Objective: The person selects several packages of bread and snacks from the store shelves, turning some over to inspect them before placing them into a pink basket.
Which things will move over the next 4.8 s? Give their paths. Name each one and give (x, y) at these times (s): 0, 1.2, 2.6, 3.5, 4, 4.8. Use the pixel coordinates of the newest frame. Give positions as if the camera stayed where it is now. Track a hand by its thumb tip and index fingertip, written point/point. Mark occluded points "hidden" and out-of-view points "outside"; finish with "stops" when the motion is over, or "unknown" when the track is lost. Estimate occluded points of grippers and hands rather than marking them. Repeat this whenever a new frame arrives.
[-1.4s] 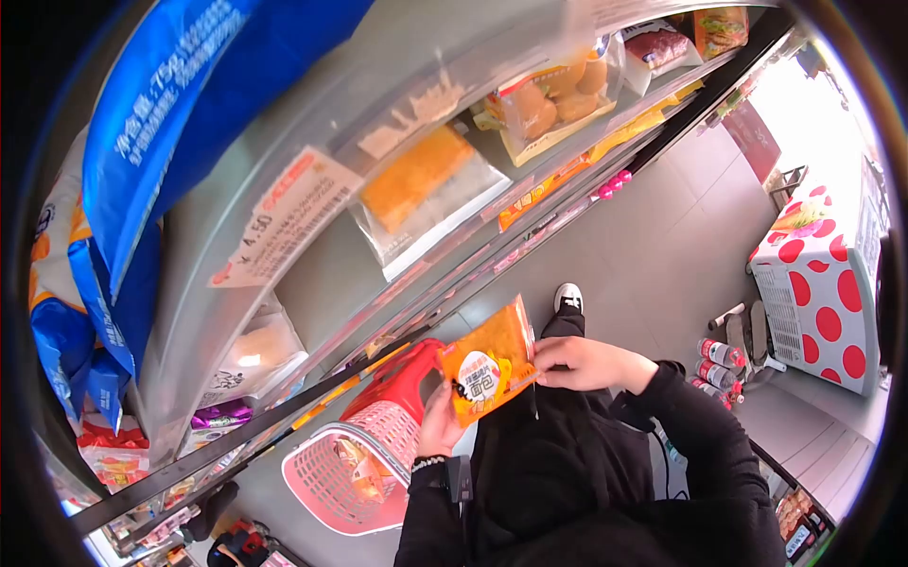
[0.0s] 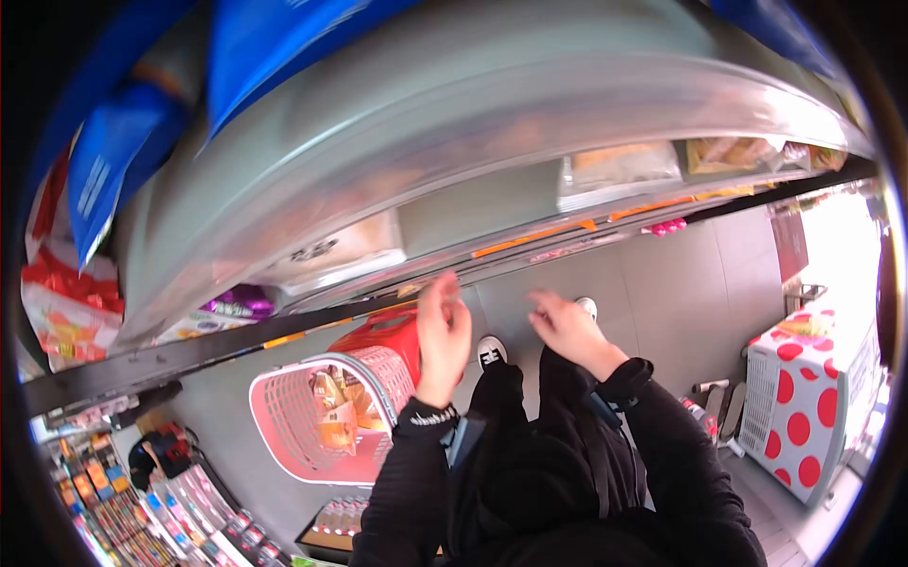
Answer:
small yellow snack packet: hidden (451, 356) (396, 257) stops
left hand: (456, 302)/(452, 281) (425, 389)/(440, 382) (410, 443)/(415, 430) (498, 516)/(503, 502) (454, 536)/(457, 523) (344, 455)/(350, 452)
right hand: (536, 319)/(535, 299) (485, 379)/(494, 375) (475, 435)/(477, 418) (615, 540)/(614, 524) (578, 551)/(576, 536) (418, 544)/(418, 531)

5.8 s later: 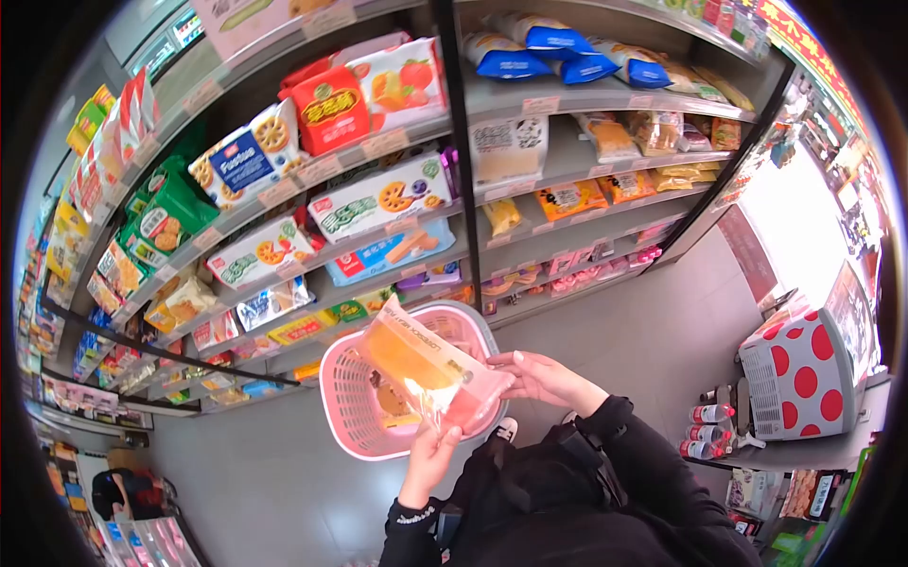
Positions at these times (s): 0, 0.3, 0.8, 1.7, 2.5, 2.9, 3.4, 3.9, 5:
long pink bread packet: (430, 369) (555, 346) (718, 315) (712, 271) (696, 208) (690, 195) hidden hidden hidden
left hand: (453, 429)/(457, 427) (570, 438)/(557, 434) (710, 400)/(704, 391) (656, 252)/(657, 258) (657, 226)/(658, 229) (658, 212)/(657, 213) (652, 223)/(651, 217) (655, 251)/(645, 249) (583, 315)/(576, 312)
right hand: (512, 362)/(491, 364) (608, 354)/(574, 348) (737, 342)/(715, 325) (723, 256)/(705, 276) (718, 226)/(711, 229) (700, 211)/(694, 210) (681, 212)/(677, 205) (702, 223)/(696, 227) (687, 271)/(677, 263)

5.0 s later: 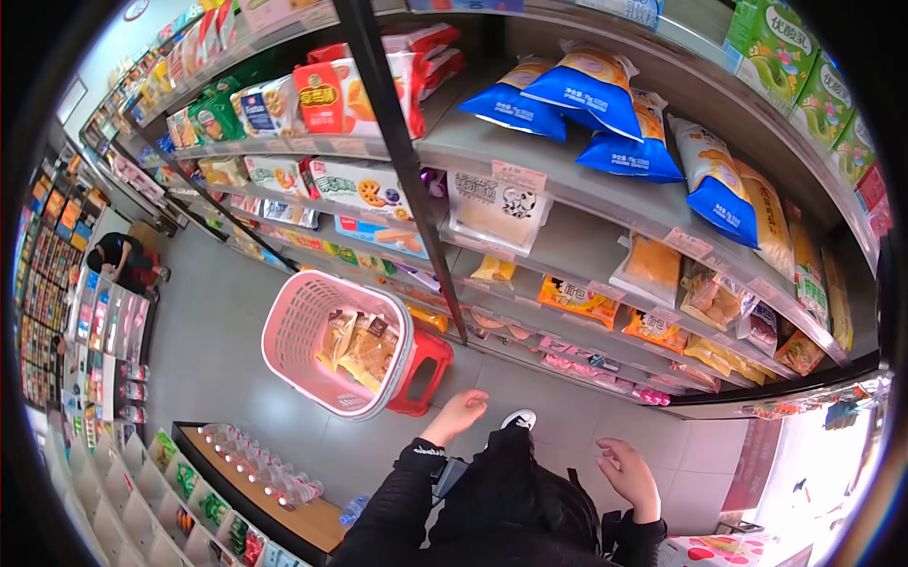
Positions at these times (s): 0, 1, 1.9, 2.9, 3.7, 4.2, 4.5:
yellow and brown Showhoo bread packet: (373, 354) (373, 354) (376, 350) (568, 390) (641, 369) hidden hidden
left hand: (484, 407)/(487, 399) (343, 386)/(349, 378) (348, 349)/(348, 351) (521, 382)/(518, 383) (622, 362)/(620, 363) (621, 364)/(624, 360) (581, 391)/(579, 385)
right hand: (602, 462)/(603, 445) (486, 504)/(488, 488) (420, 420)/(424, 410) (586, 433)/(582, 403) (663, 377)/(659, 368) (667, 370)/(670, 360) (644, 412)/(640, 404)

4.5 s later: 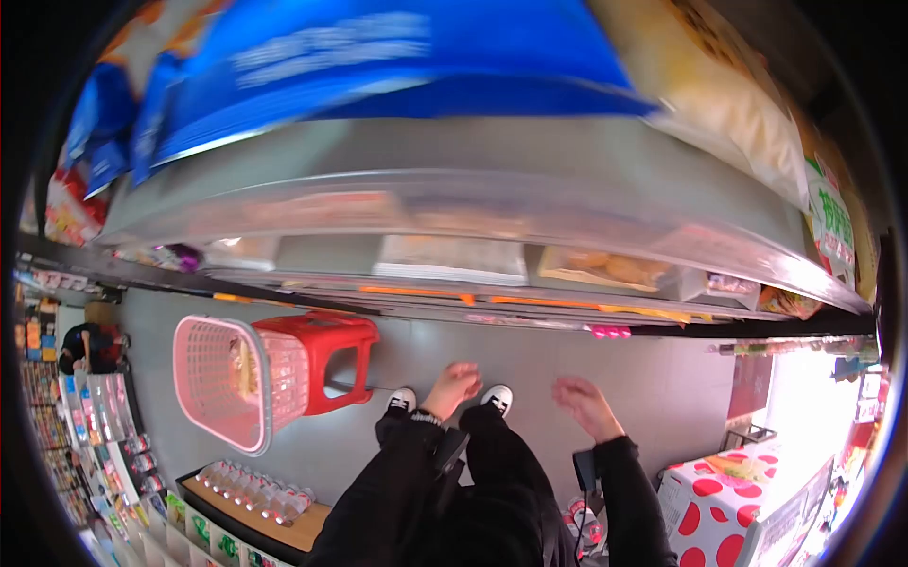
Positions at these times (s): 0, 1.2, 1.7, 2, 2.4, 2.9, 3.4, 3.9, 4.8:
yellow and brown Showhoo bread packet: (243, 363) (243, 363) (229, 361) (192, 383) (220, 401) (411, 375) (467, 325) (479, 315) (479, 305)
left hand: (474, 377)/(475, 366) (248, 397)/(251, 397) (222, 378)/(226, 375) (182, 404)/(183, 391) (207, 443)/(206, 421) (405, 415)/(410, 397) (479, 344)/(481, 340) (443, 317)/(444, 313) (358, 422)/(365, 415)
right hand: (568, 390)/(563, 377) (324, 452)/(327, 442) (308, 450)/(312, 441) (275, 445)/(283, 435) (250, 469)/(255, 437) (442, 401)/(442, 380) (496, 332)/(491, 328) (507, 320)/(506, 310) (476, 425)/(475, 415)

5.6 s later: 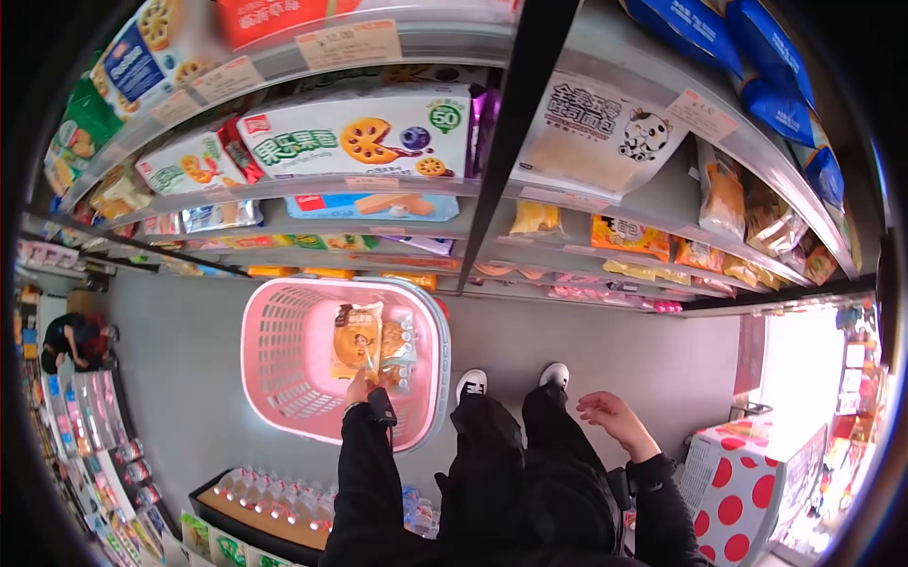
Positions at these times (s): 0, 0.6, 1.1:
yellow and brown Showhoo bread packet: (356, 340) (341, 352) (491, 363)
left hand: (363, 368)/(373, 375) (332, 370)/(326, 355) (487, 425)/(477, 392)
right hand: (588, 411)/(582, 402) (568, 402)/(562, 392) (585, 389)/(556, 370)

